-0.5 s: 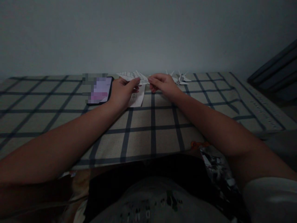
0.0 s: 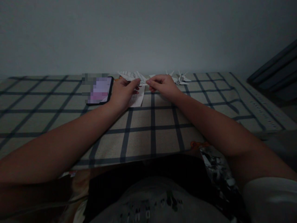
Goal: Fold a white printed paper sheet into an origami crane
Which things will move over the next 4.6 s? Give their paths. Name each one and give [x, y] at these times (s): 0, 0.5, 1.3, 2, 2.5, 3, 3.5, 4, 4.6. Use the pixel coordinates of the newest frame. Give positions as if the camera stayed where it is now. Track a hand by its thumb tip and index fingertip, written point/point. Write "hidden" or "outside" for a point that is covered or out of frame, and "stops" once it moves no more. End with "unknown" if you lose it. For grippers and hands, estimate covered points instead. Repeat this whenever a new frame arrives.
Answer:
partly folded white paper crane: [137, 78] [138, 78] [140, 80] [140, 81] [140, 83] [147, 77] [141, 82] [142, 84] [144, 83]
left hand: [140, 79]/[137, 83] [142, 80]/[139, 83] [145, 80]/[141, 87] [138, 73]/[141, 89] [136, 74]/[139, 91] [141, 73]/[142, 81] [140, 82]/[140, 80] [139, 82]/[138, 73] [139, 83]/[142, 77]
right hand: [142, 80]/[148, 86] [142, 80]/[148, 85] [143, 86]/[150, 89] [143, 86]/[152, 88] [142, 88]/[150, 90] [149, 83]/[153, 83] [142, 91]/[145, 89] [146, 89]/[140, 78] [149, 86]/[144, 77]

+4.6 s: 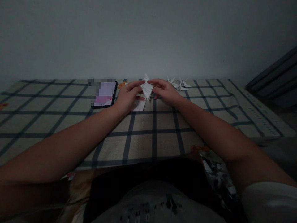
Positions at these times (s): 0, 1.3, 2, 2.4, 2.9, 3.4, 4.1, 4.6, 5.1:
left hand: [143, 88]/[145, 82] [147, 88]/[147, 89] [147, 89]/[145, 91] [147, 88]/[145, 89] [147, 88]/[146, 90] [149, 88]/[147, 89] [148, 91]/[147, 89] stops
right hand: [151, 91]/[146, 83] [149, 91]/[150, 83] [148, 90]/[148, 87] [147, 96]/[144, 91] [147, 96]/[144, 92] [148, 95]/[145, 92] [148, 94]/[147, 92] [149, 93]/[149, 92] [149, 88]/[149, 80]

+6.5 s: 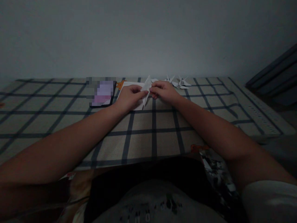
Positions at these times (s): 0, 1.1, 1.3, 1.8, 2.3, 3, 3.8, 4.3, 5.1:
partly folded white paper crane: [147, 90] [142, 87] [142, 86] [140, 85] [140, 84] [138, 84] [141, 88] [143, 90] [145, 88]
left hand: [148, 91]/[145, 94] [147, 86]/[142, 90] [147, 87]/[143, 90] [147, 86]/[144, 88] [147, 85]/[144, 88] [145, 83]/[142, 86] [147, 87]/[144, 87] stops
right hand: [148, 89]/[151, 92] [145, 92]/[149, 96] [145, 92]/[150, 97] [146, 91]/[148, 95] [146, 92]/[150, 96] [146, 93]/[151, 96] [148, 94]/[154, 96] [150, 94]/[155, 96] [146, 91]/[146, 86]

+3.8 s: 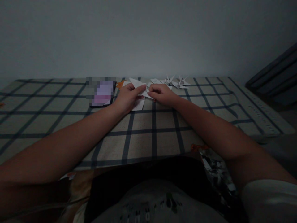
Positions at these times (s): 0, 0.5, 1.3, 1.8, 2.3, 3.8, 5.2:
right hand: [148, 94]/[154, 96] [150, 94]/[154, 96] [146, 91]/[146, 86] [146, 96]/[146, 93] [146, 91]/[147, 92] [147, 87]/[148, 89] [146, 88]/[147, 86]

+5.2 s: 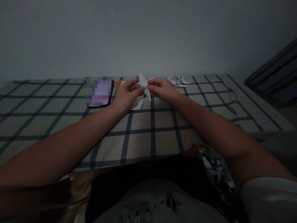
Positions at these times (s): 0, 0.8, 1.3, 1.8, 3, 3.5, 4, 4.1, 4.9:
partly folded white paper crane: [145, 86] [145, 86] [146, 86] [146, 86] [147, 85] [148, 83] stops
left hand: [147, 89]/[144, 81] [147, 86]/[143, 91] [147, 87]/[144, 92] [148, 87]/[143, 89] [147, 89]/[144, 93] [151, 92]/[148, 95] [150, 92]/[147, 95] [151, 92]/[148, 95] [150, 94]/[148, 97]
right hand: [144, 87]/[145, 85] [144, 87]/[148, 88] [145, 88]/[149, 89] [144, 88]/[149, 92] [145, 86]/[151, 91] [146, 83]/[152, 88] stops

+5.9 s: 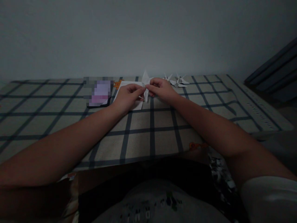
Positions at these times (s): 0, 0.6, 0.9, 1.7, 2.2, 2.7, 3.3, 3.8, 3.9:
left hand: [146, 88]/[144, 92] [145, 86]/[142, 89] [145, 87]/[141, 91] [148, 87]/[143, 90] [146, 84]/[138, 85] [146, 86]/[143, 89] [145, 88]/[141, 89] [144, 88]/[140, 81] [144, 89]/[143, 86]

